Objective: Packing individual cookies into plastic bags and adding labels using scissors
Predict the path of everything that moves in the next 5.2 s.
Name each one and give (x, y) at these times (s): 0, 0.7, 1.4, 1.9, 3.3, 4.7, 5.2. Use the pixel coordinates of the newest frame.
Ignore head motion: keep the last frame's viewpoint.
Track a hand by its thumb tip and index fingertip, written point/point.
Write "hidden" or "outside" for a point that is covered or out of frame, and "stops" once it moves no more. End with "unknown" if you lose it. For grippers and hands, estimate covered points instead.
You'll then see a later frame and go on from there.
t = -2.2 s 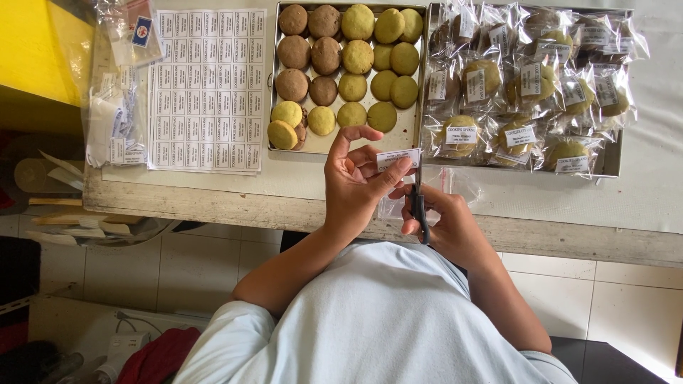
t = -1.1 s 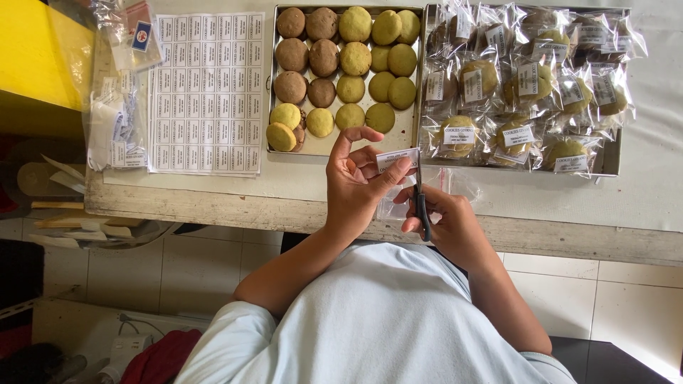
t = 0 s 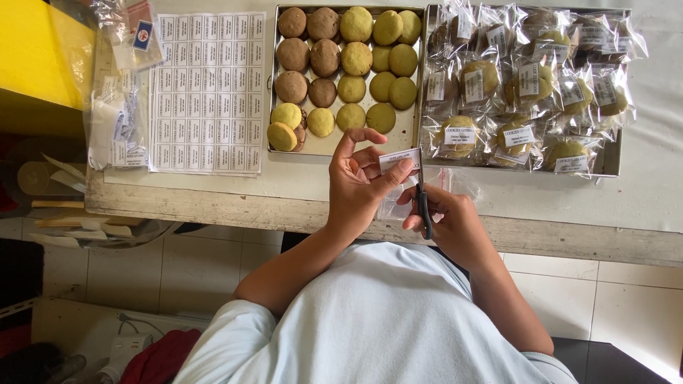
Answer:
black and orange scissors: (422, 196) (420, 209) (421, 219) (470, 191) (413, 203) stops
small white printed label: (399, 161) (397, 177) (390, 190) (404, 178) (401, 154) stops
left hand: (408, 164)/(382, 142) (407, 183)/(385, 161) (397, 190)/(383, 177) (407, 190)/(398, 150) (401, 166)/(373, 135) stops
right hand: (399, 221)/(403, 203) (401, 236)/(406, 224) (404, 243)/(408, 237) (412, 190)/(434, 188) (390, 230)/(396, 213) (394, 231)/(395, 206) (396, 230)/(397, 208)

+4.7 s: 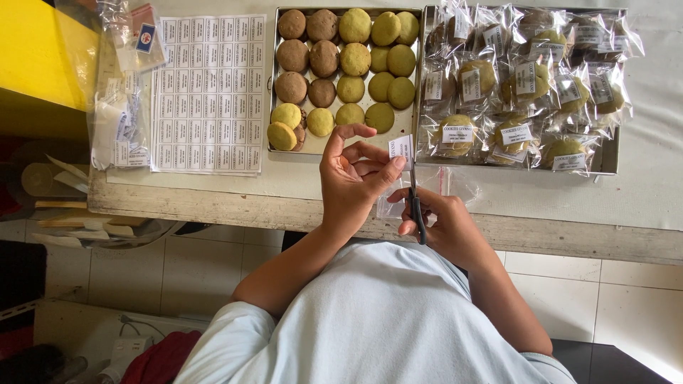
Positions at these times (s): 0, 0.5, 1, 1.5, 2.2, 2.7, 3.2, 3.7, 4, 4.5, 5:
black and orange scissors: (414, 201) (416, 200) (418, 198) (419, 197) (421, 195) (422, 196) (422, 197) (422, 199) (420, 203) (432, 204) (468, 195)
small white printed label: (400, 150) (401, 151) (401, 151) (404, 154) (405, 159) (407, 162) (409, 165) (408, 170) (407, 172) (378, 166) (301, 133)
left hand: (400, 161)/(372, 135) (400, 162)/(372, 135) (400, 163)/(374, 137) (404, 167)/(377, 139) (406, 172)/(381, 142) (407, 173)/(383, 145) (408, 177)/(385, 148) (408, 181)/(387, 154) (407, 184)/(386, 157) (383, 179)/(366, 160) (302, 141)/(285, 123)
right hand: (393, 228)/(394, 204) (395, 227)/(396, 206) (396, 229)/(399, 209) (397, 226)/(402, 208) (399, 224)/(405, 209) (400, 224)/(407, 210) (400, 227)/(406, 212) (399, 227)/(405, 214) (400, 227)/(406, 217) (409, 223)/(418, 218) (476, 208)/(484, 188)

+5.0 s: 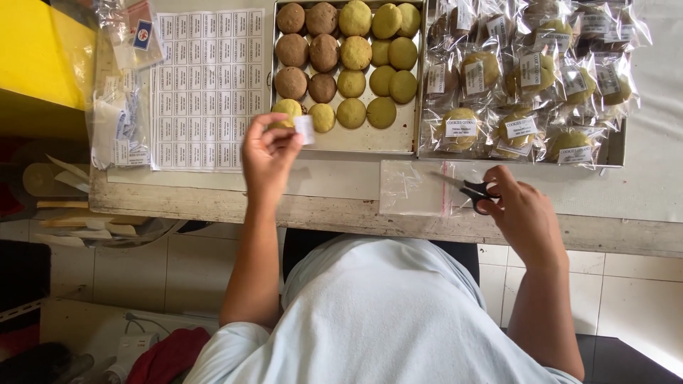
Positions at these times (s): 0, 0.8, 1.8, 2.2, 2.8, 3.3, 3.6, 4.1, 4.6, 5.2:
black and orange scissors: (472, 191) (486, 175) stops
small white printed label: (303, 130) (386, 175) (377, 199) (377, 199) (378, 198) (413, 173) (430, 166) (474, 169) (454, 163) (421, 180)
clear plastic cookie bag: (416, 188) (416, 188) (416, 188) (416, 188) (416, 188) (416, 188) (416, 188) (416, 184) (395, 148) (402, 147)
white paper trimmings: (407, 182) (407, 182) (414, 179) (414, 176) (649, 152) (631, 157) stops
left hand: (304, 139)/(286, 120) (376, 177)/(378, 171) (351, 199)/(385, 188) (351, 197)/(386, 185) (362, 197)/(392, 184) (403, 177)/(419, 146) (428, 178)/(434, 141) (395, 194)/(392, 159) (374, 154)/(374, 148) (388, 161)/(380, 151)
right hand: (480, 204)/(488, 183) (590, 179)/(611, 179) (405, 182)/(415, 169) (417, 174)/(417, 173) (649, 154)/(655, 154) (528, 156)/(537, 142) (434, 175)/(431, 165) (473, 169)/(483, 158) (462, 165)/(464, 156) (416, 155)/(429, 127)

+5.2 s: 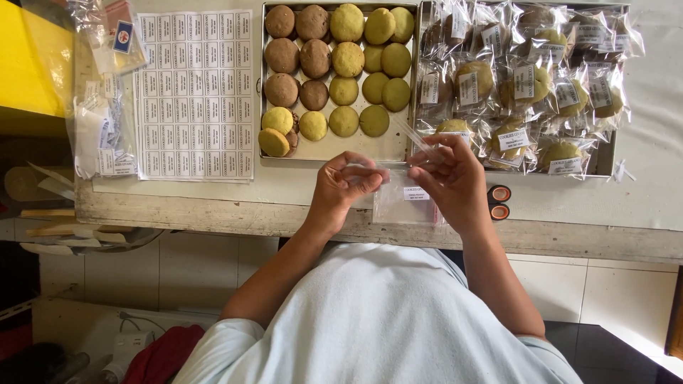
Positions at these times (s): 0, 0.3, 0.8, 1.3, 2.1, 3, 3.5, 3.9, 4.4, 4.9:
clear plastic cookie bag: (397, 164) (381, 170) (366, 161) (361, 163) (370, 144) (380, 150) (383, 151) (388, 148) (385, 147) (380, 143)
round yellow-green cookie: (348, 60) (348, 60) (348, 60) (340, 58) (413, 47) (398, 125) (398, 133) (392, 130) (385, 130) (377, 155)
left hand: (382, 178)/(375, 166) (367, 168)/(366, 143) (360, 163)/(348, 143) (350, 161)/(336, 142) (361, 149)/(343, 125) (381, 153)/(358, 111) (379, 146)/(356, 101) (390, 156)/(366, 96) (381, 147)/(362, 97) (383, 140)/(360, 92)
right hand: (411, 171)/(424, 142) (395, 174)/(396, 137) (350, 68)/(353, 37) (339, 71)/(338, 34) (412, 49)/(416, 42) (396, 121)/(403, 108) (391, 130)/(401, 117) (388, 123)/(396, 115) (388, 123)/(389, 107) (384, 125)/(390, 128)

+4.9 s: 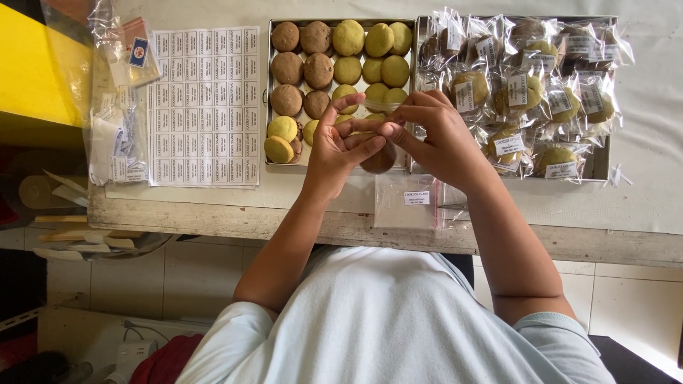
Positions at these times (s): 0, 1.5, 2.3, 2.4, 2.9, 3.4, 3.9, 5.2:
small white printed label: (416, 197) (416, 197) (416, 197) (416, 197) (416, 197) (416, 197) (416, 197) (428, 117)
clear plastic cookie bag: (379, 144) (365, 148) (361, 203) (361, 210) (396, 175) (375, 128) (373, 128) (400, 169)
round yellow-green cookie: (377, 156) (360, 166) (354, 204) (357, 210) (399, 187) (384, 148) (381, 145) (397, 179)
left hand: (383, 142)/(361, 97) (366, 144)/(345, 100) (374, 183)/(401, 138) (378, 192)/(401, 135) (388, 201)/(393, 173) (379, 153)/(373, 130) (386, 151)/(379, 129) (407, 190)/(405, 172)
right hand: (383, 127)/(389, 131) (425, 96)/(406, 94) (382, 211)/(382, 203) (381, 207)/(381, 207) (392, 164)/(381, 122) (397, 145)/(414, 112) (412, 128)/(427, 111) (434, 126)/(435, 98)

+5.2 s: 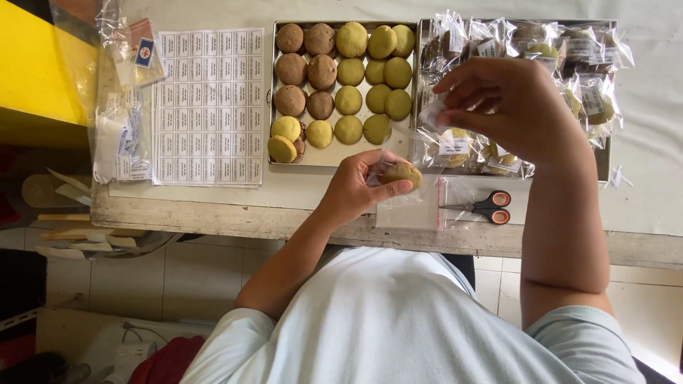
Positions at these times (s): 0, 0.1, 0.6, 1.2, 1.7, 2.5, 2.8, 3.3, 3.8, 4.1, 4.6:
small white printed label: (432, 114) (425, 123) (423, 150) (409, 169) (409, 165) (407, 169) (410, 178) (408, 184) (404, 161) hidden hidden
clear plastic cookie bag: (403, 167) (404, 167) (408, 167) (409, 167) (409, 163) (410, 159) (412, 159) (413, 159) (406, 134) (407, 133) (405, 141)
round yellow-green cookie: (400, 177) (401, 178) (403, 178) (403, 179) (403, 177) (406, 172) (410, 172) (412, 173) (403, 148) (405, 140) (406, 149)
left hand: (410, 188)/(408, 170) (410, 190)/(409, 173) (410, 188)/(406, 170) (407, 185)/(408, 166) (407, 182)/(406, 164) (406, 177)/(408, 156) (394, 156)/(410, 154) (392, 152)/(410, 152) (389, 138)/(406, 128) (381, 139)/(397, 133) (385, 148)/(374, 125)
right hand: (438, 124)/(439, 96) (429, 129)/(435, 108) (430, 140)/(415, 136) (410, 150)/(411, 157) (463, 113)/(411, 131) (462, 123)/(405, 133) (455, 129)/(403, 142) (449, 136)/(400, 155) (428, 134)/(452, 108) (435, 137)/(462, 120) (436, 146)/(476, 133)

